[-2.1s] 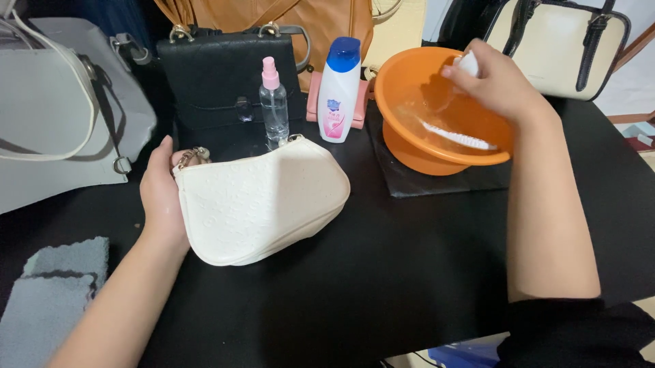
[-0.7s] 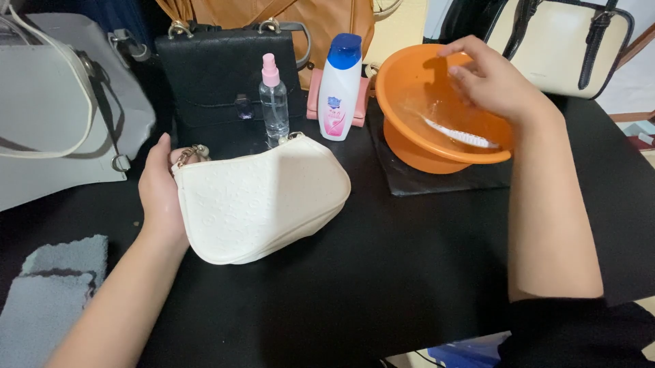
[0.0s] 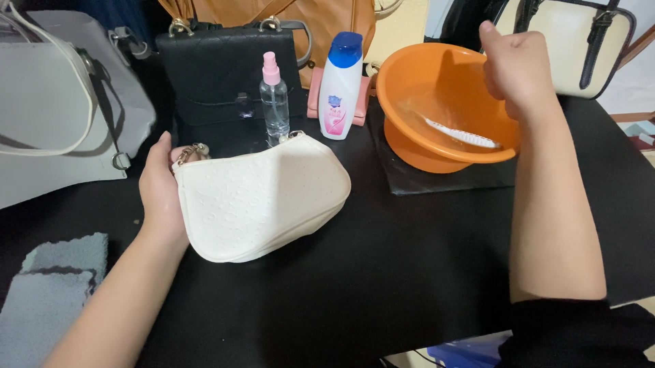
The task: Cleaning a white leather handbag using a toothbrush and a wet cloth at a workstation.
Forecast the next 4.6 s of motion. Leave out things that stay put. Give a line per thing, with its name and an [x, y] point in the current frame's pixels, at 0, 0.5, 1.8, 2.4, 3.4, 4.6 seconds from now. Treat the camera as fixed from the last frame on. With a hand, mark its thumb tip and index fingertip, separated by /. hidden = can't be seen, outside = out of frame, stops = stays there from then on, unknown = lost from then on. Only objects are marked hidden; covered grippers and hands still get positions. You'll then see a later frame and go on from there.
white wet wipe: hidden hidden hidden hidden [475, 54] [479, 21]
right hand: [485, 26]/[517, 68] [496, 29]/[519, 65] [511, 13]/[521, 65] [484, 26]/[495, 74] [478, 63]/[445, 59] [472, 32]/outside

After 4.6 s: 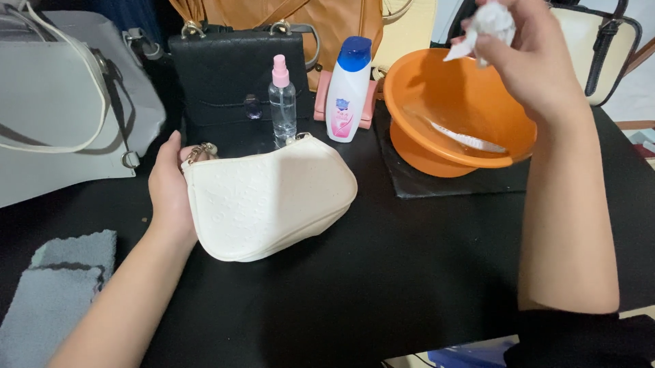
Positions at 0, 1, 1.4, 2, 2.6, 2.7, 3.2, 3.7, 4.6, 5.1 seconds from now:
small white leather handbag: [269, 198] [266, 219] [270, 178] [274, 204] [275, 177] [275, 181] [266, 199] [253, 212] [257, 211] [268, 205]
white wet wipe: [487, 28] [200, 192] [227, 246] [239, 173] [162, 222] [161, 242] [266, 258] [217, 162] [213, 183] [283, 147]
left hand: [177, 137]/[191, 176] [190, 145]/[211, 168] [193, 135]/[199, 177] [188, 141]/[197, 159] [186, 137]/[196, 173] [184, 137]/[197, 175] [189, 136]/[193, 175] [183, 140]/[185, 177] [189, 139]/[189, 176] [189, 139]/[193, 176]
right hand: [480, 38]/[475, 4] [191, 194]/[179, 183] [221, 256]/[214, 255] [262, 177]/[244, 176] [223, 217]/[180, 240] [228, 230]/[186, 257] [309, 228]/[281, 252] [260, 194]/[229, 168] [256, 196]/[237, 189] [301, 174]/[301, 171]

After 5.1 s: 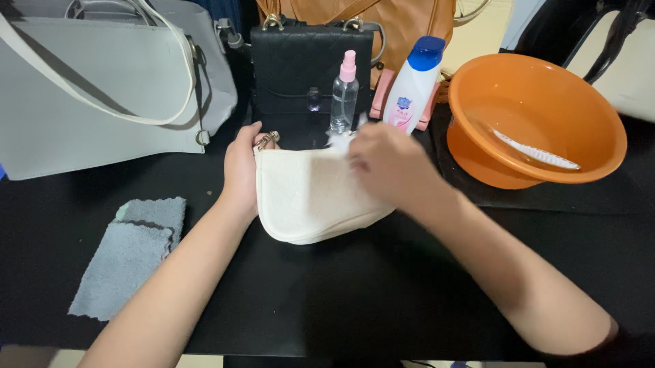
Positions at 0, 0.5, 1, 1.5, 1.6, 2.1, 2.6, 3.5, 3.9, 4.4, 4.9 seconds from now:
small white leather handbag: [322, 194] [310, 212] [323, 196] [329, 194] [329, 194] [310, 211] [326, 193] [328, 181] [326, 192] [328, 183] [320, 185]
white wet wipe: [343, 140] [281, 177] [322, 141] [347, 140] [356, 133] [297, 179] [352, 144] [296, 200] [295, 211] [293, 225] [314, 206]
right hand: [357, 168]/[357, 165] [302, 196]/[287, 194] [343, 161]/[337, 156] [356, 165]/[352, 160] [369, 154]/[366, 148] [312, 206]/[311, 206] [360, 164]/[369, 154] [321, 225]/[311, 205] [414, 198]/[409, 180] [317, 229]/[304, 213] [333, 222]/[323, 205]

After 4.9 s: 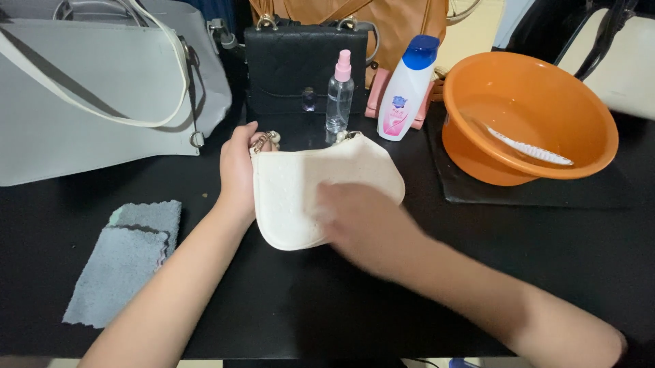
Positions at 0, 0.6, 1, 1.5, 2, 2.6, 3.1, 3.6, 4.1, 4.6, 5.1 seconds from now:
small white leather handbag: [315, 185] [323, 194] [324, 195] [329, 174] [324, 195] [320, 192] [322, 191] [337, 186] [321, 221] [309, 187] [320, 188]
white wet wipe: [310, 205] [350, 178] [345, 192] [278, 209] [355, 136] [319, 172] [278, 213] [244, 215] [247, 163] [301, 257] [304, 258]
left hand: [247, 123]/[250, 159] [249, 122]/[251, 159] [248, 122]/[251, 160] [252, 122]/[255, 161] [252, 122]/[256, 161] [243, 126]/[247, 159] [246, 130]/[246, 161] [269, 136]/[260, 148] [267, 143]/[267, 137] [253, 121]/[255, 159] [254, 124]/[254, 163]
right hand: [329, 222]/[319, 205] [358, 178]/[356, 170] [354, 196]/[340, 185] [304, 237]/[295, 231] [368, 147]/[365, 149] [377, 216]/[368, 213] [280, 257]/[266, 247] [256, 236]/[243, 228] [265, 179]/[255, 172] [317, 243]/[303, 235] [329, 247]/[308, 244]

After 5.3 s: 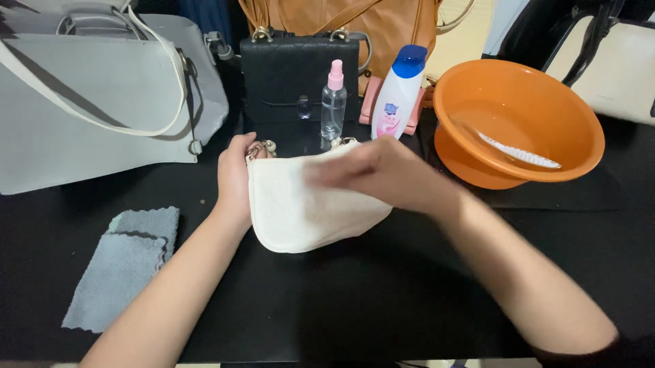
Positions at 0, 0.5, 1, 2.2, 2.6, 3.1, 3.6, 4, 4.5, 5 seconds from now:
small white leather handbag: [319, 203] [319, 197] [312, 202] [316, 199] [315, 199] [315, 196] [317, 195] [315, 195] [319, 188] [316, 195]
white wet wipe: [316, 185] [347, 255] [317, 208] [340, 157] [338, 148] [387, 214] [359, 180] [330, 225] [306, 248] [399, 200]
right hand: [329, 191]/[313, 182] [359, 238]/[341, 235] [335, 210]/[326, 212] [351, 187]/[337, 186] [368, 157]/[357, 160] [391, 203]/[372, 215] [373, 176]/[360, 184] [344, 222]/[324, 232] [326, 259]/[323, 276] [409, 182]/[393, 205]

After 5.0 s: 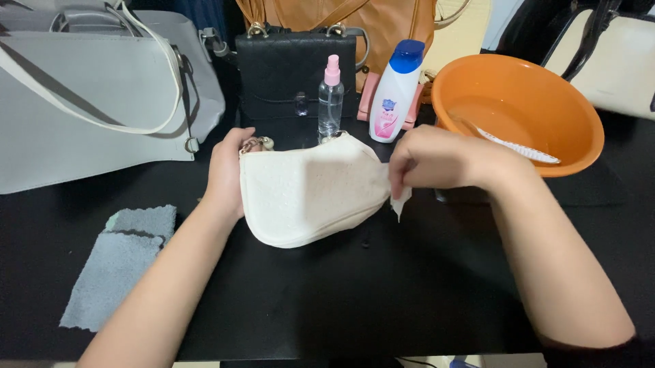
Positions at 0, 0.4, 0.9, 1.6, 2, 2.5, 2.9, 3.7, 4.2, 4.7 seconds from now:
small white leather handbag: [313, 191] [311, 189] [333, 180] [337, 185] [337, 197] [311, 200] [305, 215] [305, 215] [309, 189] [307, 200]
white wet wipe: [397, 196] [390, 168] [400, 165] [399, 146] [368, 131] [338, 149] [269, 172] [250, 184] [293, 232] [398, 208]
left hand: [251, 127]/[243, 157] [244, 125]/[244, 137] [342, 227]/[332, 174] [328, 196]/[300, 200] [337, 220]/[311, 209] [280, 151]/[288, 160] [231, 113]/[269, 114] [220, 112]/[274, 106] [295, 157]/[307, 151] [279, 142]/[300, 147]
right hand: [407, 178]/[391, 202] [411, 155]/[383, 180] [419, 143]/[403, 175] [429, 134]/[394, 149] [378, 127]/[359, 115] [347, 175]/[338, 164] [299, 186]/[273, 161] [267, 193]/[246, 195] [314, 217]/[299, 238] [387, 180]/[381, 203]

